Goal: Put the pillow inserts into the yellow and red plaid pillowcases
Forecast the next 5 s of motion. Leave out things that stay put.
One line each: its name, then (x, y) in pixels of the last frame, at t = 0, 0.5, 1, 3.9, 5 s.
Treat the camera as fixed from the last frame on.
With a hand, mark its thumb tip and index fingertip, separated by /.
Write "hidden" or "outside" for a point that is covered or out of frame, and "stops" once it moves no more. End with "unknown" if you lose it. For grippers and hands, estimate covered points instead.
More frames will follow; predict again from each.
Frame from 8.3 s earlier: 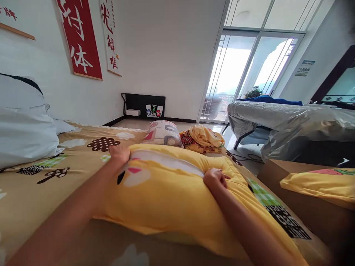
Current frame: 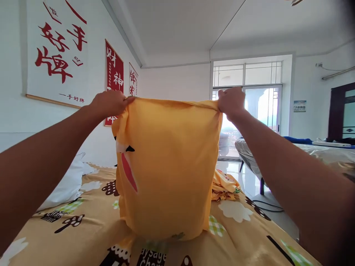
yellow pillowcase with white pillow insert: (166, 168) (168, 186) (173, 171) (176, 254) hidden
left hand: (134, 101)/(119, 110) (153, 116)/(154, 115) (152, 79)/(151, 86) (128, 231)/(122, 243) unknown
right hand: (202, 100)/(204, 104) (220, 101)/(210, 107) unknown

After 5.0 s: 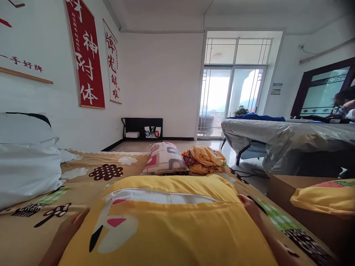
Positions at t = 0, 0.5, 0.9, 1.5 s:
yellow pillowcase with white pillow insert: hidden (166, 230) (174, 226) (169, 216)

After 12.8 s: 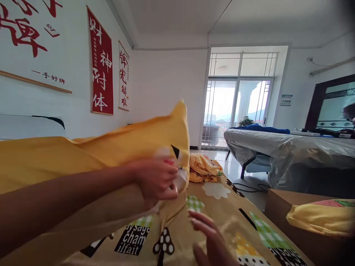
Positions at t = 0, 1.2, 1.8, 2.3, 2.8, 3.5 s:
yellow pillowcase with white pillow insert: (100, 181) (131, 221) (129, 225) (130, 217) (128, 226) (133, 220)
left hand: (167, 206)/(166, 197) (129, 178)/(129, 182) unknown
right hand: (189, 248)/(187, 217) (204, 214)/(203, 216) (197, 215)/(199, 230) (207, 211)/(206, 224) (186, 201)/(185, 194) (197, 192)/(192, 191)

